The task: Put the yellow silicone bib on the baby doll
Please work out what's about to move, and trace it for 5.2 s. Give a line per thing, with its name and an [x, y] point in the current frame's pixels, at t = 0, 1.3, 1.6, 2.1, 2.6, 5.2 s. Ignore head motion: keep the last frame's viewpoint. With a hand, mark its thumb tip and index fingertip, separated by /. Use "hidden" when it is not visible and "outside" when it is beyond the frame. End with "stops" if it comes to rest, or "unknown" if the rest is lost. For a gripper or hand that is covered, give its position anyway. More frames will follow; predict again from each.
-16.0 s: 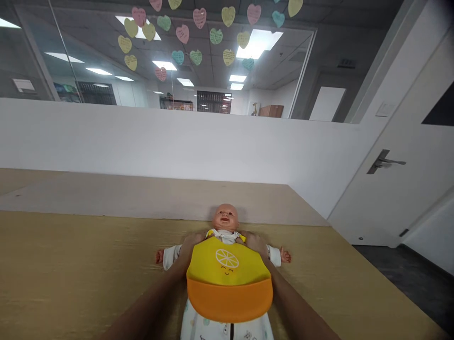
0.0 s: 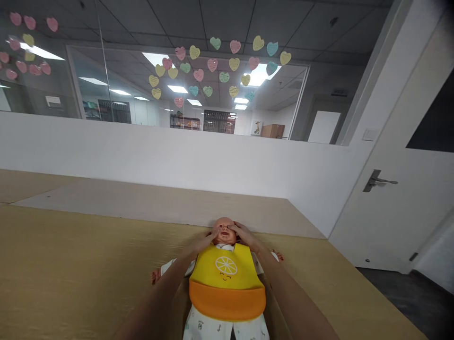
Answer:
baby doll in white pajamas: [225, 234] outside outside outside outside outside
yellow silicone bib with orange pocket: [226, 280] hidden hidden hidden outside outside
left hand: [221, 229]/[221, 235] outside outside outside outside unknown
right hand: [228, 226]/[227, 224] outside outside/[253, 339] outside outside outside

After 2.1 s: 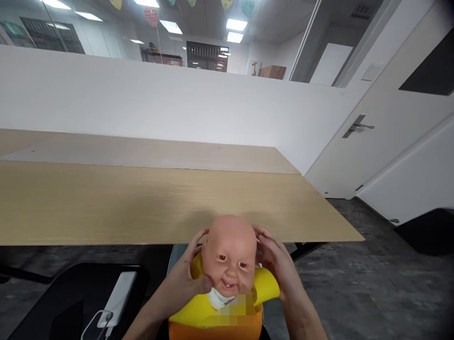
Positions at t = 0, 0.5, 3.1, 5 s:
baby doll in white pajamas: [228, 264] [263, 304] [241, 316] [223, 166]
yellow silicone bib with orange pocket: [216, 317] [206, 306] [194, 317] [225, 204]
left hand: [215, 280]/[206, 231] [224, 278]/[223, 256] unknown
right hand: [258, 235]/[249, 227] [226, 260]/[228, 257] [232, 243]/[238, 253] [238, 175]/[241, 178]

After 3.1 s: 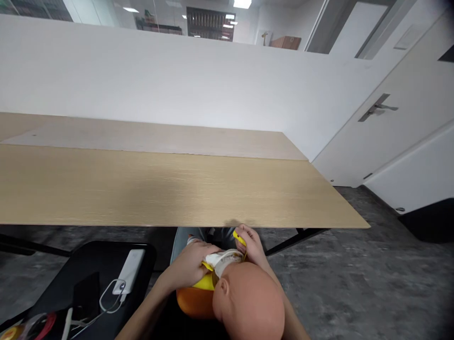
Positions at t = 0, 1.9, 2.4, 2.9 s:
baby doll in white pajamas: [243, 295] [227, 152] [227, 156] [227, 156]
yellow silicone bib with orange pocket: [199, 293] [229, 190] [228, 189] [228, 185]
right hand: [235, 228]/[241, 238] [243, 161]/[247, 164] [240, 166]/[242, 170] [245, 156]/[244, 157]

